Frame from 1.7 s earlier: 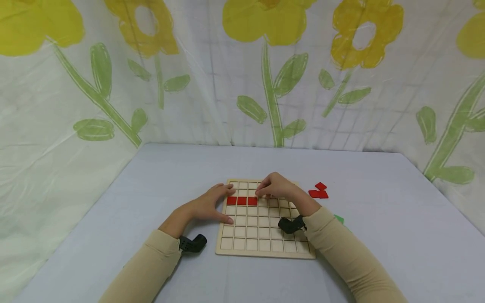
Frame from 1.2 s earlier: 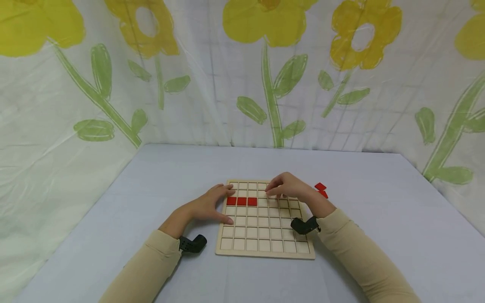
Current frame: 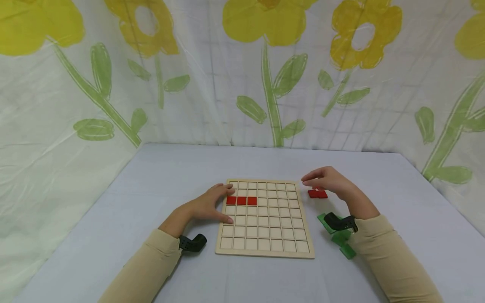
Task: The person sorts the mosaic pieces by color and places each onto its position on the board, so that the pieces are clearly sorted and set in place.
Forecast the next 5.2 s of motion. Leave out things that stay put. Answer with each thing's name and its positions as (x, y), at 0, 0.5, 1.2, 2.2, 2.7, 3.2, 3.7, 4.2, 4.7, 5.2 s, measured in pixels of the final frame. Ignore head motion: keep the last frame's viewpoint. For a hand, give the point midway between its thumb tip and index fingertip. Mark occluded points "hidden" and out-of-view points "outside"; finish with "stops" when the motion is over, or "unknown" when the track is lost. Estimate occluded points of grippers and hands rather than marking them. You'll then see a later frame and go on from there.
red square mosaic tile: (320, 186) (320, 186) (320, 186) (319, 185) (319, 185) (315, 182) (304, 180) (291, 184) (280, 190) (274, 194)
right hand: (300, 182) (310, 176) (317, 181) (316, 187) (316, 183) (315, 180) (304, 181) (292, 184) (281, 190) (275, 193)

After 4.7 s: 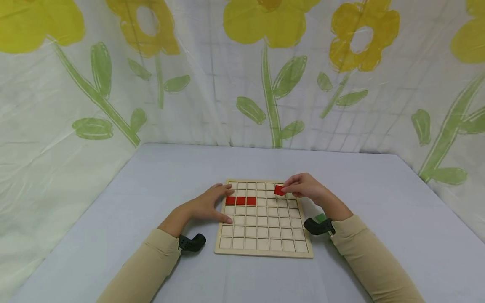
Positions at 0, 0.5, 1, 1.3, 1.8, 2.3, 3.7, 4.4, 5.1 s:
red square mosaic tile: (280, 190) (274, 194) (266, 198) (264, 200) stops
right hand: (280, 190) (274, 193) (264, 196) (263, 198) (260, 199) (260, 200) (269, 198) (289, 193) (303, 191)

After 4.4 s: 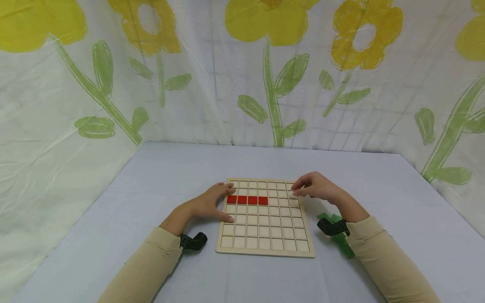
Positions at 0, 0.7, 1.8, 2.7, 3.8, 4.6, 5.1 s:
red square mosaic tile: (323, 194) (323, 194) (323, 194) (323, 194) (323, 194) (316, 192) (307, 193)
right hand: (290, 192) (305, 191) (318, 191) (321, 194) (322, 193) (315, 190) (306, 191)

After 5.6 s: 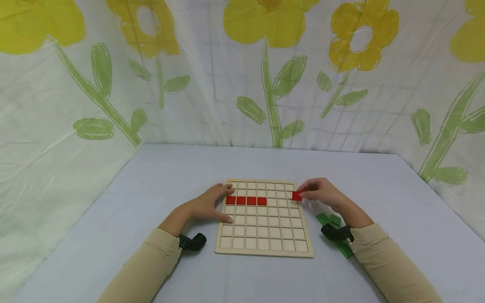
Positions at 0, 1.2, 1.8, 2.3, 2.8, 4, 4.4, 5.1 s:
red square mosaic tile: (297, 196) (278, 199) (273, 200) stops
right hand: (295, 193) (277, 196) (271, 198) (271, 199) (271, 199) (273, 196) (284, 187) (299, 181)

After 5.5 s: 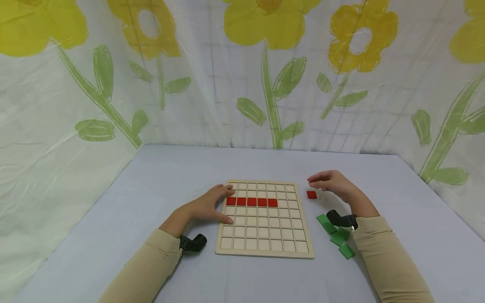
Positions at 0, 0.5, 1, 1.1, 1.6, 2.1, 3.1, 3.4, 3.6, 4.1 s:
red square mosaic tile: (311, 194) (311, 194) (311, 195) (311, 195) (311, 194) (312, 194) (311, 193) (309, 192) (306, 190) (297, 186)
right hand: (306, 182) (309, 189) (309, 191) (308, 192) (308, 194) (310, 194) (309, 190) (307, 190) (304, 188) (295, 185)

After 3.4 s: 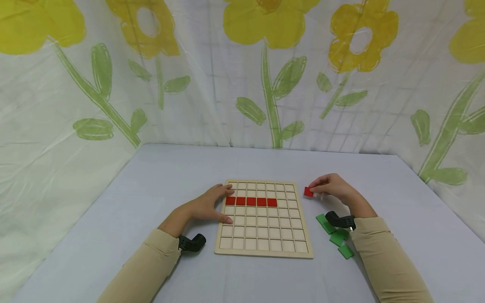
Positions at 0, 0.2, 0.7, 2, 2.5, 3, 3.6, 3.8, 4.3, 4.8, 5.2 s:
red square mosaic tile: (308, 192) (305, 190) (296, 186) (283, 202) stops
right hand: (306, 189) (304, 188) (295, 184) (280, 199) (280, 199) (280, 201) (279, 199) (282, 197) (298, 207) (318, 220) (333, 232)

